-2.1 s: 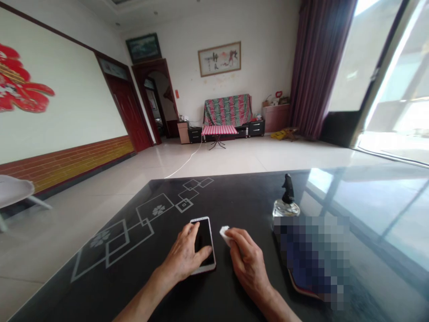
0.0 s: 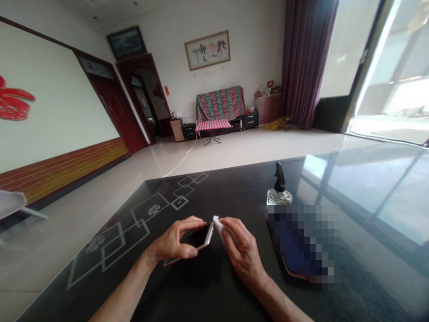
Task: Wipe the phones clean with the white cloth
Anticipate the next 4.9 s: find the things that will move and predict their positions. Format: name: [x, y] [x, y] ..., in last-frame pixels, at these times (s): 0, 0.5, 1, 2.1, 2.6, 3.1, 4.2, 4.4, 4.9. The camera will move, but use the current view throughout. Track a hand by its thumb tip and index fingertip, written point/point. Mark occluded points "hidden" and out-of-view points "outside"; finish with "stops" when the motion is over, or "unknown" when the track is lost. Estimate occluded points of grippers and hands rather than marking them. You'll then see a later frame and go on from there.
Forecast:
white cloth: [217, 224] [207, 230] [210, 229] [215, 225] [209, 232] [207, 235] [211, 283] [206, 287] [206, 287]
left hand: [194, 252]/[209, 228] [196, 251]/[207, 229] [198, 252]/[208, 232] [204, 261]/[214, 236] [202, 253]/[210, 231] [201, 252]/[208, 230] [195, 258]/[209, 234] [186, 238]/[197, 218] [179, 249]/[181, 230]
right hand: [226, 230]/[218, 223] [219, 240]/[206, 234] [220, 239]/[208, 232] [224, 234]/[215, 228] [219, 240]/[210, 233] [218, 244]/[209, 240] [213, 255]/[215, 267] [217, 245]/[213, 250] [201, 232]/[196, 229]

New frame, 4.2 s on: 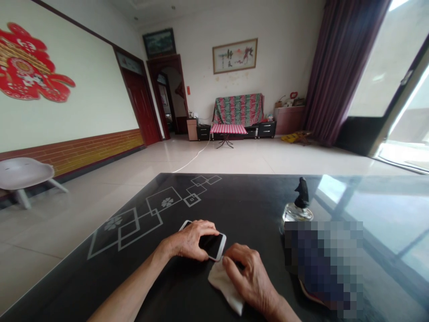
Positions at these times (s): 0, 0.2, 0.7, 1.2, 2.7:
white smartphone: [203, 240] [205, 236] [200, 237] [206, 230] [288, 252]
left hand: [206, 256]/[222, 236] [199, 235]/[211, 218] [191, 245]/[193, 226] [198, 246]/[205, 225] [277, 270]/[283, 252]
right hand: [227, 257]/[227, 269] [233, 248]/[228, 253] [215, 232]/[209, 229] [219, 222]/[214, 222] [310, 263]/[296, 243]

